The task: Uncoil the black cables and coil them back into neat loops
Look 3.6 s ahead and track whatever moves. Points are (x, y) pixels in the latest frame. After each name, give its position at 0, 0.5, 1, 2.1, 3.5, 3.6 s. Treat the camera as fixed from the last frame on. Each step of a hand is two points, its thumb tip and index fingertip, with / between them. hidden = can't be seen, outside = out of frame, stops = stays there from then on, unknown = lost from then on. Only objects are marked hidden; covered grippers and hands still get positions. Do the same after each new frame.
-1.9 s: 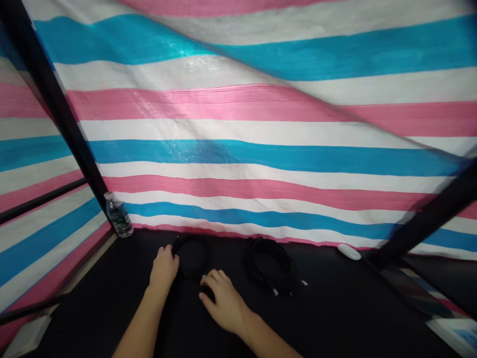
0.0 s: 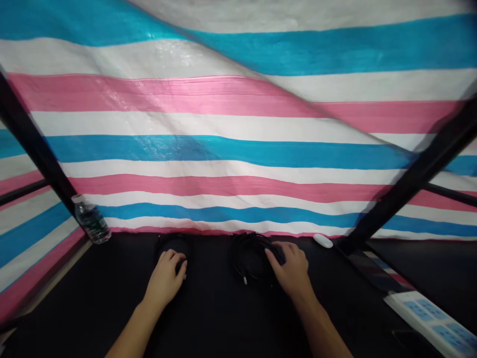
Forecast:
black cable with silver plugs: (256, 259) (255, 258) (284, 246) (215, 280) (225, 337) (227, 341)
left hand: (185, 261)/(187, 261) (188, 264)/(190, 265) (190, 266)/(193, 266) (197, 260)/(199, 270) outside outside
right hand: (267, 253)/(269, 247) (254, 268)/(250, 269) (301, 249)/(301, 247) (243, 277)/(238, 264) (254, 339)/(238, 298) (251, 342)/(235, 316)

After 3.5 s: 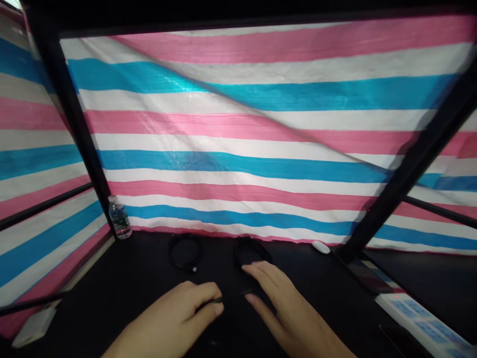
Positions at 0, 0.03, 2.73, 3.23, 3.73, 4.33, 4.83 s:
black cable with silver plugs: (233, 298) (234, 301) (233, 229) hidden hidden (222, 240) (206, 247)
left hand: (223, 306)/(222, 325) (223, 306)/(222, 325) (138, 269)/(135, 300) unknown
right hand: (254, 298)/(243, 270) (251, 299)/(240, 282) (329, 265)/(332, 303) unknown

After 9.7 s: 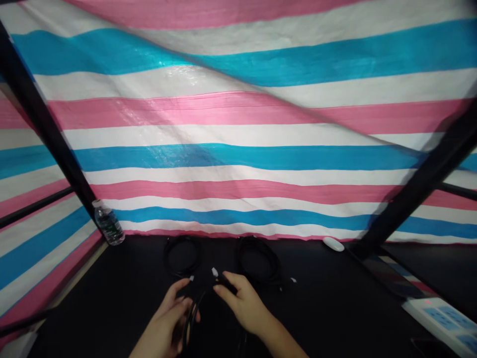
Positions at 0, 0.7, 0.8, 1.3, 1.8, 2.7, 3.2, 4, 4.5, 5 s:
black cable with silver plugs: (215, 318) (216, 283) (214, 286) (213, 300) (219, 304) (225, 268) (220, 280) (221, 289) (221, 286) (201, 268)
left hand: (192, 295)/(193, 287) (199, 273)/(203, 279) (198, 276)/(200, 288) (201, 279)/(199, 266) (214, 281)/(212, 274) (222, 303)/(222, 308) (179, 278)/(187, 284) (209, 284)/(207, 282) unknown
right hand: (214, 285)/(216, 291) (233, 257)/(233, 274) (230, 259)/(230, 273) (221, 271)/(216, 277) (225, 269)/(221, 271) (250, 251)/(243, 253) (240, 258)/(233, 263) (233, 257)/(228, 267) (238, 256)/(235, 265) (220, 267)/(217, 275)

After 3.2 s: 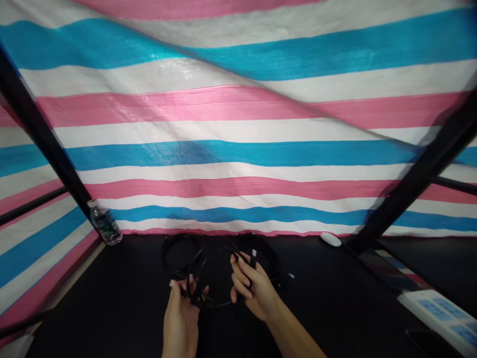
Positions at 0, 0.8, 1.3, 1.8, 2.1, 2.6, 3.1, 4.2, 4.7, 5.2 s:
black cable with silver plugs: (218, 277) (220, 287) (220, 284) (200, 266) (180, 252) stops
left hand: (177, 277)/(186, 283) (207, 283)/(206, 281) unknown
right hand: (238, 256)/(231, 261) (231, 255)/(227, 265) (236, 254)/(234, 263) (218, 265)/(216, 273) (214, 270)/(212, 272) (215, 271)/(212, 272) (214, 272)/(212, 274) (253, 252)/(251, 252) (255, 249)/(254, 257) (264, 245)/(262, 249)

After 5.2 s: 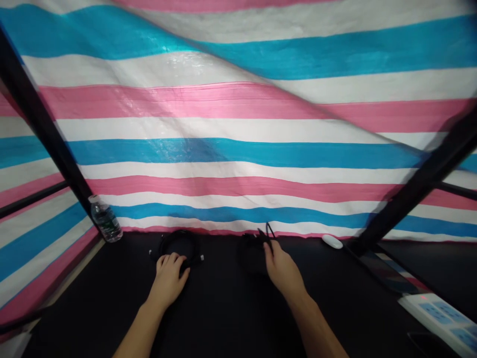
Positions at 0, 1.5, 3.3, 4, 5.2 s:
black cable with silver plugs: (267, 249) (287, 267) (253, 271) (220, 311) (208, 286)
left hand: (186, 267)/(188, 260) (238, 275)/(250, 270) (162, 340)/(166, 336) (182, 298)/(187, 330) (153, 301)/(152, 298)
right hand: (267, 245)/(264, 249) (336, 280)/(314, 290) (270, 257)/(266, 264) (241, 314)/(229, 311) (256, 289)/(252, 299)

